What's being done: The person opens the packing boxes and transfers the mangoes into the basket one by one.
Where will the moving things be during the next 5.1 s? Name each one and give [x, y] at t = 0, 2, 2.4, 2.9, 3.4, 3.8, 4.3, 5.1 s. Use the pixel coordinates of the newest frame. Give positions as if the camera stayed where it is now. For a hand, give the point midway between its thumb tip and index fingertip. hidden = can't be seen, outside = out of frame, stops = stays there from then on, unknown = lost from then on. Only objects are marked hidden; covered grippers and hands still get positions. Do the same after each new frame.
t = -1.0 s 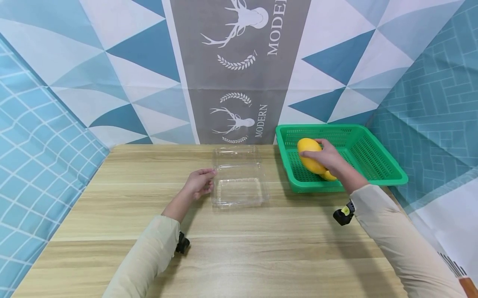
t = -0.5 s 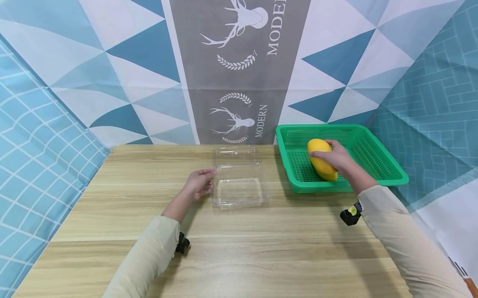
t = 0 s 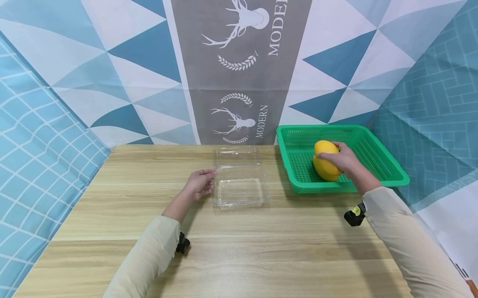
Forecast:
yellow mango: [327, 157] [348, 162] [349, 163] [349, 164] stops
right hand: [324, 147] [346, 153] [347, 154] [348, 157] [347, 160] stops

